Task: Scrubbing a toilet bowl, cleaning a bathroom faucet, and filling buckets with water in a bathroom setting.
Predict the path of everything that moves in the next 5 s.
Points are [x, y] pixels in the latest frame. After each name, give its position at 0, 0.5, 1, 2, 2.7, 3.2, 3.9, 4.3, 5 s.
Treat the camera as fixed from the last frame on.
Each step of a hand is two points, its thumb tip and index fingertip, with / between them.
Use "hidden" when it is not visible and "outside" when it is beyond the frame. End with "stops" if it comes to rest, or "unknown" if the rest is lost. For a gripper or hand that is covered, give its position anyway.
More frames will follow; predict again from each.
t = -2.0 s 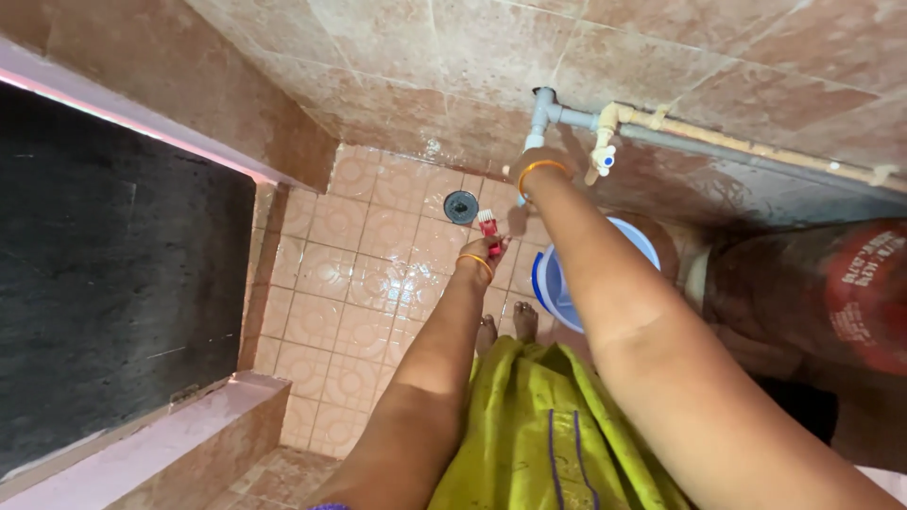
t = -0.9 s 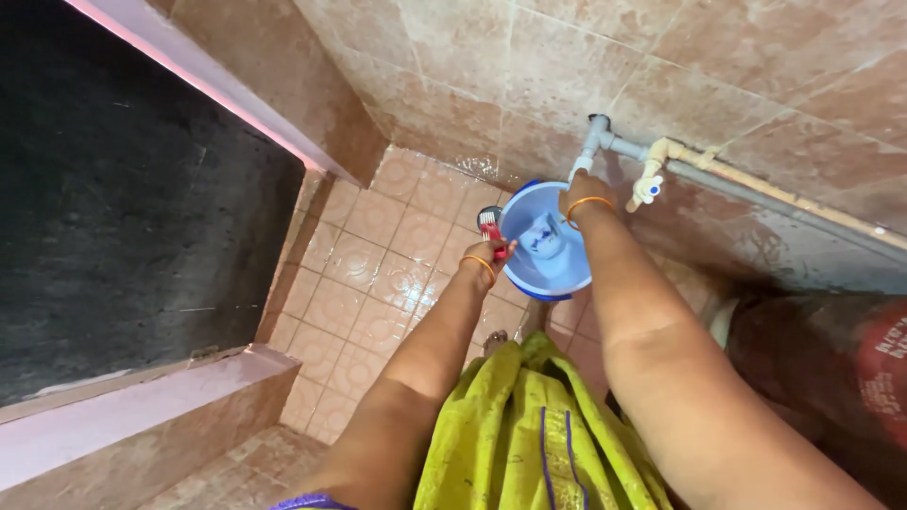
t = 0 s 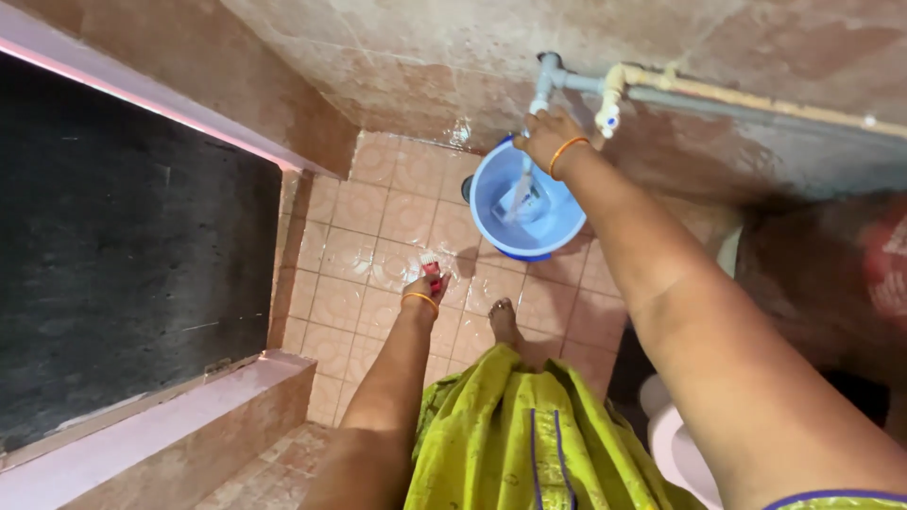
red toilet brush: [434, 276] [488, 252] [579, 288] outside outside outside outside stops
blue-grey plastic tap: [533, 125] [502, 79] stops
left hand: [437, 271]/[436, 272] [489, 261]/[490, 262] [591, 324]/[587, 322] outside outside outside outside [801, 474]/[796, 462] [806, 314]/[807, 319]
right hand: [534, 147]/[523, 142] [619, 302]/[630, 293] [646, 367]/[641, 361] outside outside outside outside outside [893, 447]/[891, 438]

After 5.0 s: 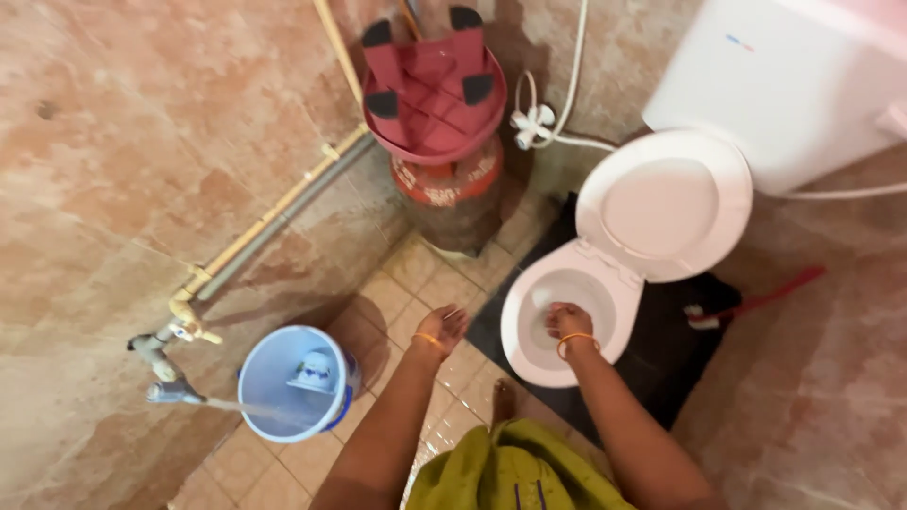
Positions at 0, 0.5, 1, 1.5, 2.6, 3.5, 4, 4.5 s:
white handheld bidet sprayer: hidden outside outside [603, 25] [624, 263] [648, 231] [621, 238] [627, 229]
left hand: [448, 305]/[457, 305] [498, 154]/[507, 155] [491, 160]/[495, 160] [508, 180]/[506, 175] [573, 264]/[564, 265] [589, 260]/[588, 246] [581, 280]/[572, 271] [588, 272]/[578, 264]
right hand: [556, 310]/[551, 307] [567, 73]/[567, 75] outside [591, 31]/[616, 41] [664, 280]/[650, 259] [660, 224]/[663, 215] [629, 232]/[630, 222] [634, 221]/[634, 213]

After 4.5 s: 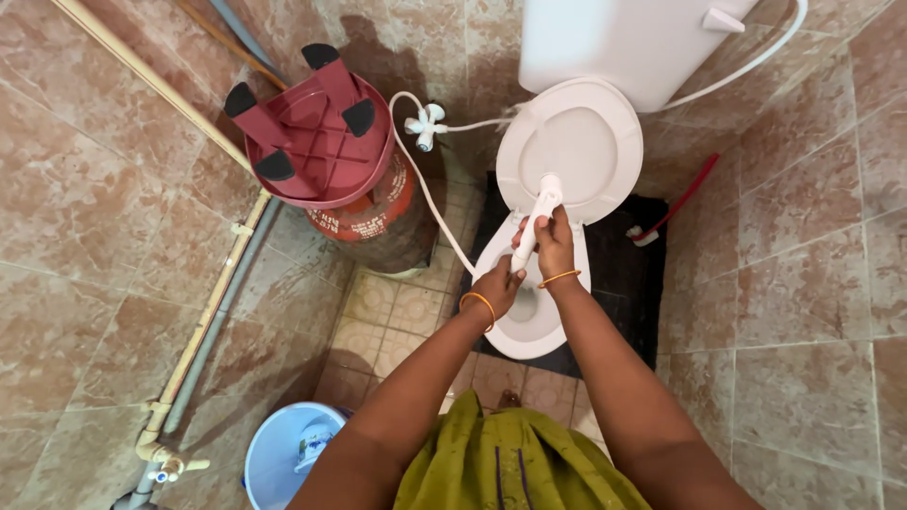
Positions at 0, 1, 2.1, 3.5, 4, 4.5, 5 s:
white handheld bidet sprayer: [537, 221] [581, 245] [538, 266] [557, 287] [561, 291] [536, 275] [526, 285]
left hand: [524, 273]/[514, 268] [545, 283]/[540, 270] [515, 305]/[503, 302] [522, 316]/[511, 312] [527, 320]/[514, 316] [520, 311]/[504, 313] [514, 322]/[500, 325]
right hand: [539, 211]/[538, 201] [589, 241]/[596, 233] [550, 253]/[544, 245] [569, 277]/[565, 273] [572, 279]/[567, 272] [548, 259]/[537, 261] [539, 269]/[525, 274]

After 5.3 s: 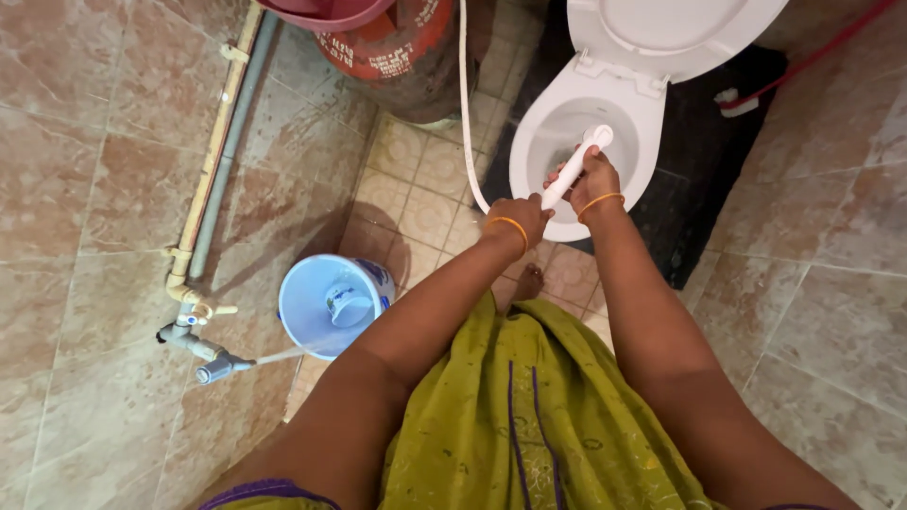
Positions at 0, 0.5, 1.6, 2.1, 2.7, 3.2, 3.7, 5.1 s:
white handheld bidet sprayer: [575, 166] [579, 195] [631, 212] [638, 189] [624, 170] [601, 164] [583, 152] [592, 180]
left hand: [552, 210]/[533, 210] [552, 220]/[535, 222] [572, 239]/[577, 220] [577, 225]/[578, 204] [570, 220]/[565, 208] [554, 210]/[543, 201] [544, 209]/[530, 198] [555, 220]/[541, 212]
right hand: [598, 143]/[579, 146] [600, 176]/[578, 185] [658, 205]/[654, 202] [661, 181]/[662, 168] [648, 156]/[645, 147] [622, 148]/[613, 142] [599, 137]/[593, 127] [616, 165]/[606, 161]

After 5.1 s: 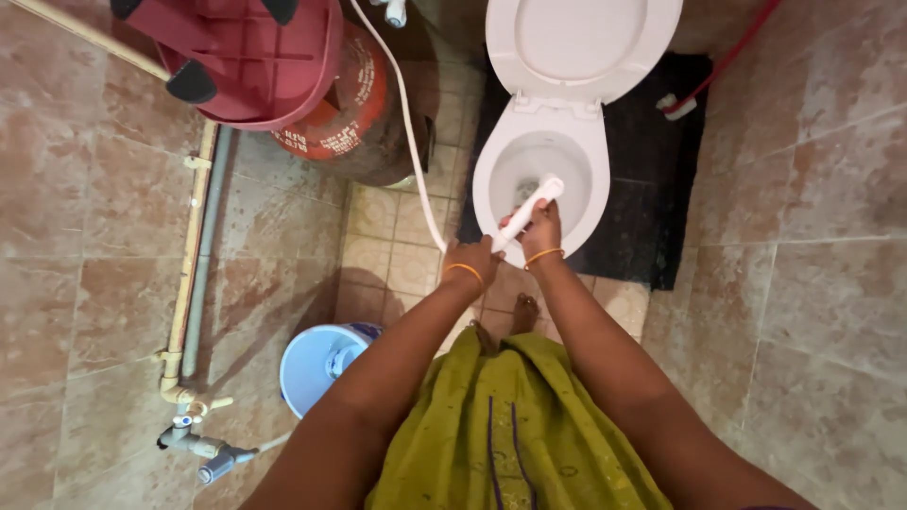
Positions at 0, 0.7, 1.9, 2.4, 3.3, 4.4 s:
white handheld bidet sprayer: [527, 213] [522, 231] [548, 219] [508, 148] [559, 126] [621, 118]
white toilet seat: [580, 34] [580, 34] [580, 34] [580, 34] [580, 34] outside
left hand: [503, 255]/[490, 250] [500, 270]/[486, 269] [522, 270]/[511, 262] [507, 221]/[488, 218] [534, 0]/[538, 1] outside
right hand: [544, 196]/[537, 194] [540, 213]/[527, 212] [566, 203]/[556, 194] [510, 146]/[507, 126] [556, 123]/[555, 114] [624, 114]/[621, 107]

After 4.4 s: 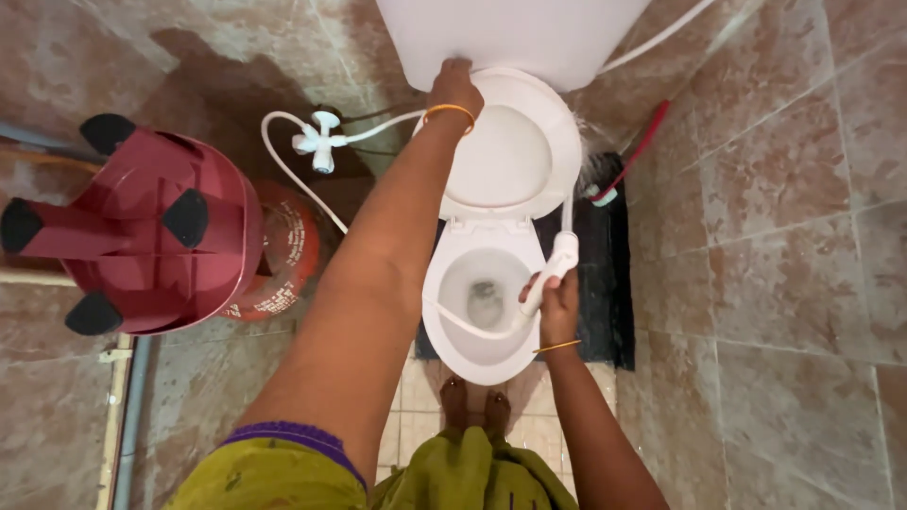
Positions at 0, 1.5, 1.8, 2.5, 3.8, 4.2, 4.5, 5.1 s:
white handheld bidet sprayer: [551, 273] [521, 316] [494, 334] [478, 383] [487, 315] [465, 320] [489, 313] [483, 288]
white toilet seat: [503, 146] [513, 190] [511, 219] [503, 285] [484, 301] stops
left hand: [463, 84]/[468, 63] [497, 162]/[483, 154] [492, 217]/[485, 200] [486, 372]/[491, 343] [469, 346]/[472, 336] [461, 367]/[450, 347] [472, 357]/[465, 340] [480, 338]/[466, 326]
right hand: [552, 273]/[550, 259] [522, 305]/[525, 292] [495, 335]/[492, 316] [472, 392]/[481, 364] [490, 305]/[490, 299] [470, 304]/[466, 298] [501, 298]/[494, 290] [493, 265]/[484, 265]

